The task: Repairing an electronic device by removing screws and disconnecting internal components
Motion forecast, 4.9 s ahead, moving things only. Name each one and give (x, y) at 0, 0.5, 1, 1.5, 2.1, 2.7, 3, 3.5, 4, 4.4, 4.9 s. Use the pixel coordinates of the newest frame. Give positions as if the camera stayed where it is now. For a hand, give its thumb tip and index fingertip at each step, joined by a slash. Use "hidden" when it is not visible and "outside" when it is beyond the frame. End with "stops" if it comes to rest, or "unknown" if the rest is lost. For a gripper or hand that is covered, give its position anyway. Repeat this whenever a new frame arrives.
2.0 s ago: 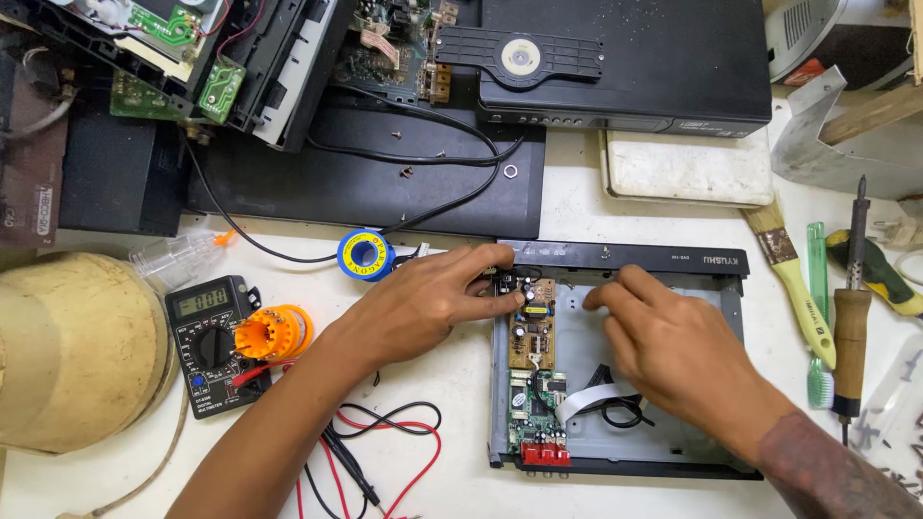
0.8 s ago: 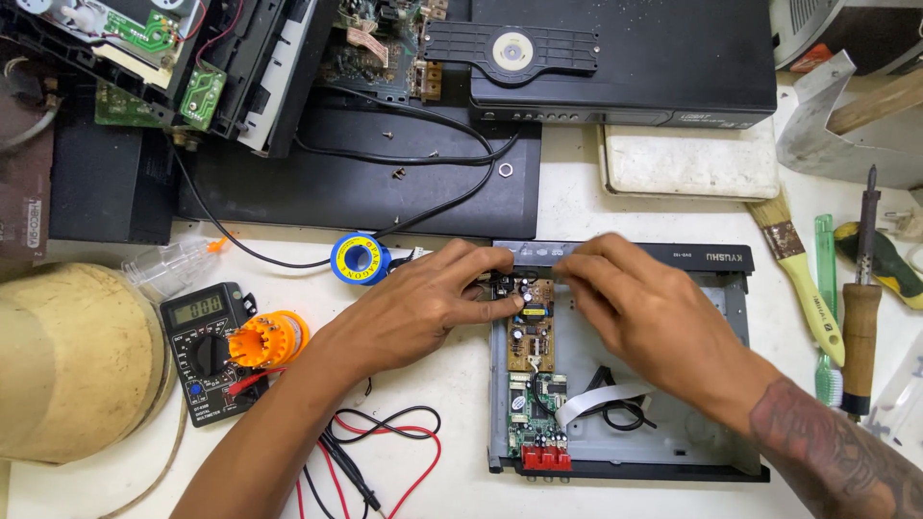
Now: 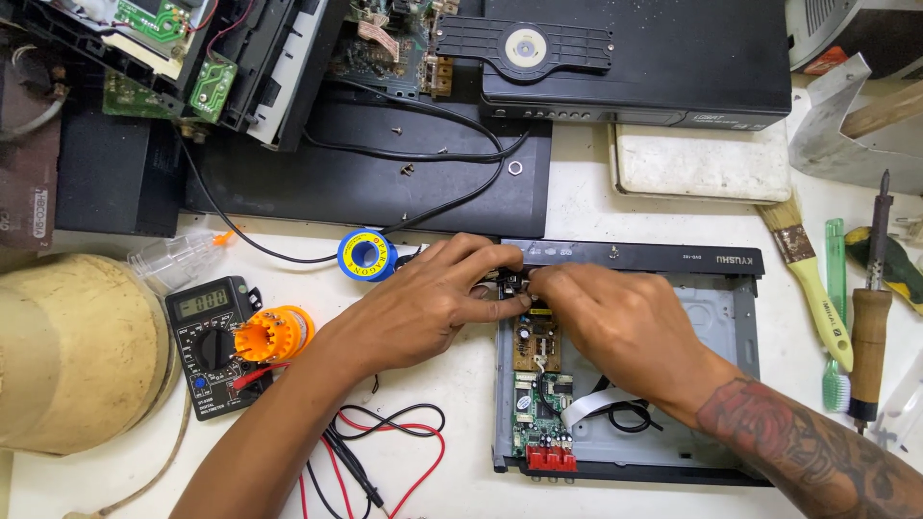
left hand: (466, 304)/(529, 303) (456, 304)/(528, 301) (483, 300)/(523, 307) (481, 297)/(525, 301) (492, 303)/(532, 300) (486, 303)/(532, 303) (479, 298)/(534, 303) (457, 299)/(532, 305) (495, 313)/(534, 305) (493, 314)/(526, 306) (517, 306)/(515, 291)
right hand: (568, 295)/(538, 289) (543, 303)/(537, 291) (553, 307)/(552, 298) (551, 307)/(574, 311) (553, 309)/(574, 311) (552, 310)/(578, 317) (554, 303)/(535, 281) (562, 307)/(531, 290) (559, 313)/(533, 287) stops

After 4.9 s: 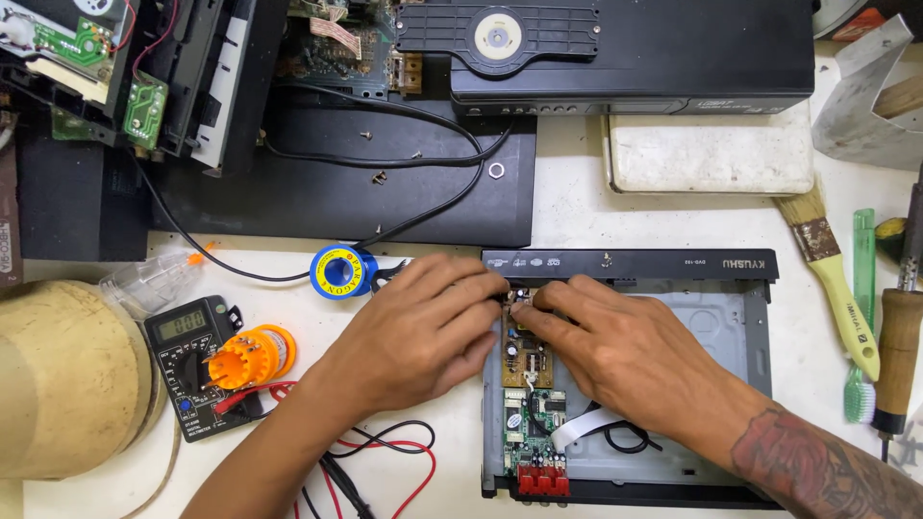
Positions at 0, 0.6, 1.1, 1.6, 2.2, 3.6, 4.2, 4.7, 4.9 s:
left hand: (497, 328)/(494, 312) (498, 310)/(503, 303) (498, 310)/(503, 296) (504, 314)/(494, 296) (487, 316)/(503, 297) (495, 315)/(514, 309) (490, 328)/(503, 312) (497, 340)/(497, 314) (486, 337)/(493, 315)
right hand: (551, 333)/(513, 307) (548, 333)/(515, 307) (557, 333)/(516, 308) (564, 325)/(514, 305) (561, 320)/(516, 306) (543, 307)/(528, 295) (557, 340)/(529, 298) (555, 340)/(519, 299) (551, 335)/(511, 301)

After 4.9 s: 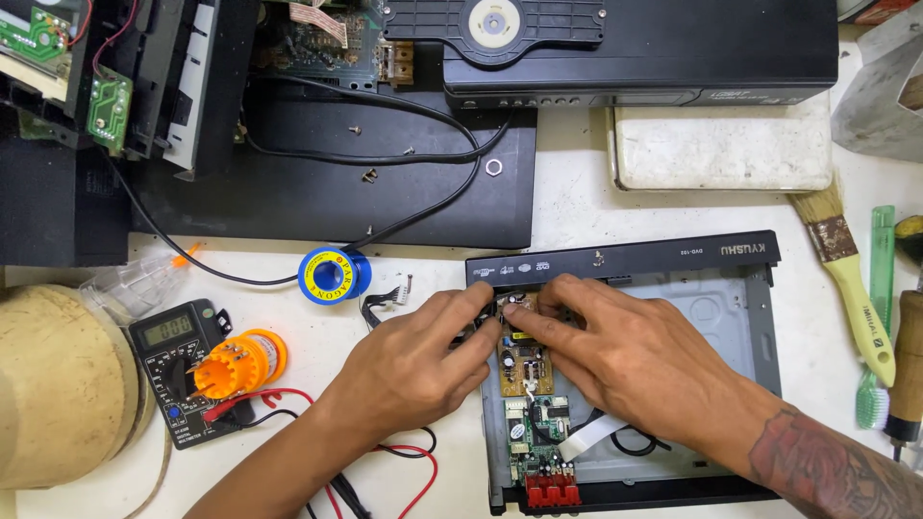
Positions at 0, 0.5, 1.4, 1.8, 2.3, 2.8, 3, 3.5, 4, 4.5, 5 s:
small red-handled screwdriver: hidden hidden hidden hidden hidden hidden hidden hidden hidden (517, 309) (505, 322)
left hand: (483, 344)/(491, 322) (474, 343)/(490, 320) (454, 365)/(502, 330) (452, 383)/(509, 331) (452, 377)/(500, 335) (449, 377)/(506, 335) (450, 380)/(508, 331) (447, 379)/(504, 337) (446, 379)/(503, 337) (441, 376)/(504, 336) (444, 378)/(511, 335)
right hand: (552, 342)/(509, 307) (552, 342)/(504, 309) (551, 341)/(505, 305) (549, 339)/(506, 310) (537, 311)/(520, 321) (542, 324)/(529, 320) (532, 316)/(523, 313) (557, 324)/(532, 323) (588, 306)/(551, 289) (520, 322)/(529, 326) (529, 324)/(520, 349)

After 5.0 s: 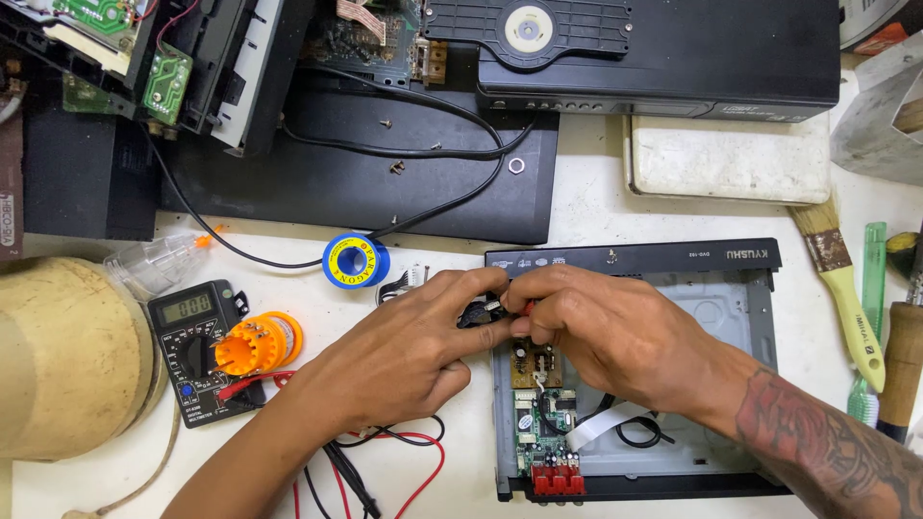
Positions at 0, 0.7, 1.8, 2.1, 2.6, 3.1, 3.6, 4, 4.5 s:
small red-handled screwdriver: (529, 307) (571, 296) (583, 290) (578, 296) (568, 298) (555, 289) (547, 290) (641, 297) (621, 308)
left hand: (461, 364)/(529, 324) (457, 362)/(519, 326) (458, 363)/(521, 324) (458, 362)/(521, 325) (455, 366)/(522, 324) (454, 367)/(521, 325) (453, 370)/(522, 325) (486, 360)/(522, 326) (523, 337)/(540, 319)
right hand: (552, 310)/(544, 333) (549, 328)/(594, 327) (583, 311)/(655, 344) (576, 324)/(650, 350) (560, 321)/(623, 343) (593, 322)/(598, 335) (575, 319)/(572, 299) (660, 265)/(639, 250) (641, 315)/(606, 299)

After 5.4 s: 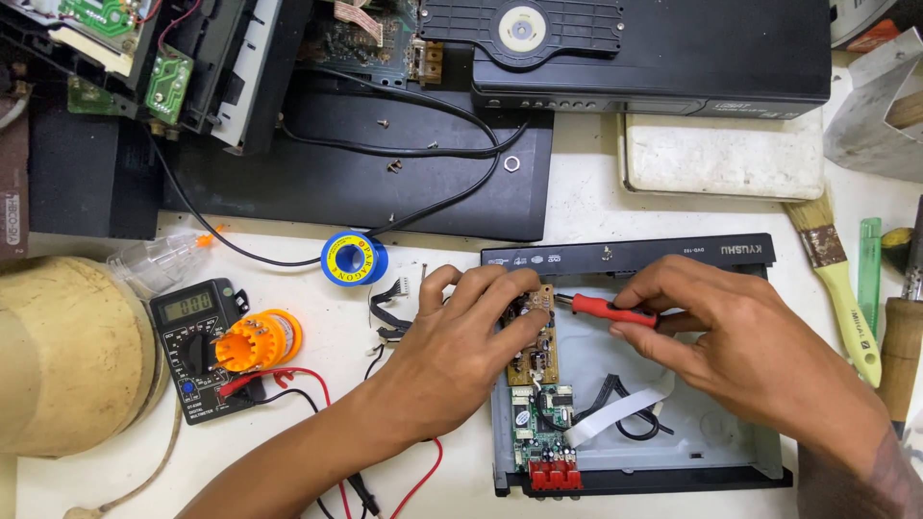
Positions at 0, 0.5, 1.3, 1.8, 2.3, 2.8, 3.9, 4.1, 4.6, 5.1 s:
open Kyushu DVD player chassis: (632, 363) (632, 363) (632, 363) (626, 370) (642, 404) (663, 497) (619, 391) (616, 390) (611, 375) (611, 375)
small red-handled screwdriver: (601, 308) (579, 326) (567, 301) (704, 310) (663, 297) (700, 331) (757, 273) (843, 314) (717, 346) (710, 350)
brown power supply circuit board: (534, 336) (530, 335) (527, 337) (528, 342) (542, 378) (616, 466) (515, 356) stops
left hand: (498, 327)/(538, 313) (504, 324)/(537, 314) (522, 327)/(534, 315) (517, 330)/(534, 321) (542, 363)/(547, 345) (591, 398)/(608, 421) (515, 341)/(524, 331) (518, 345)/(524, 331) (509, 351)/(518, 335) (494, 340)/(493, 319)
right hand: (620, 334)/(621, 312) (591, 347)/(602, 333) (578, 322)/(589, 306) (683, 322)/(684, 256) (608, 285)/(617, 237) (653, 306)/(642, 285) (683, 245)/(669, 226) (757, 290)/(776, 270) (746, 338)/(729, 310) (739, 336)/(738, 324)

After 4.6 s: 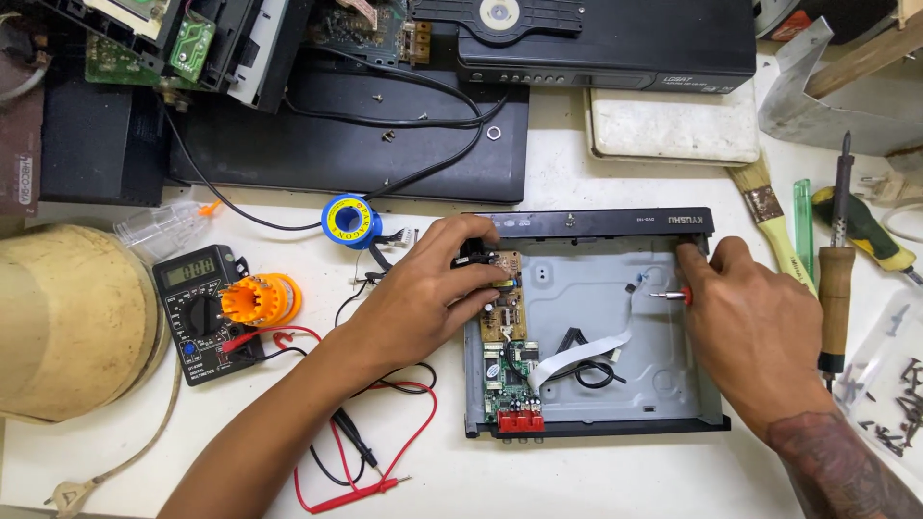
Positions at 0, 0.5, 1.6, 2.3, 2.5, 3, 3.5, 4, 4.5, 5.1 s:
small red-handled screwdriver: (684, 296) (678, 301) (570, 322) (574, 330) (575, 329) (572, 323) stops
brown power supply circuit board: (503, 298) (502, 294) (507, 281) (513, 281) (512, 282) (509, 283) (507, 289) stops
left hand: (498, 291)/(507, 274) (485, 277)/(484, 257) (502, 276)/(510, 256) (485, 265)/(485, 256) (482, 263)/(484, 253) (478, 263)/(486, 253) (479, 281)/(492, 260) (477, 281)/(492, 265) (474, 285)/(501, 262) (481, 286)/(501, 268)
right hand: (709, 285)/(692, 262) (702, 285)/(702, 276) (574, 319)/(523, 261) (570, 316)/(526, 275) (579, 328)/(527, 277) (565, 314)/(523, 273) (582, 320)/(521, 273) stops

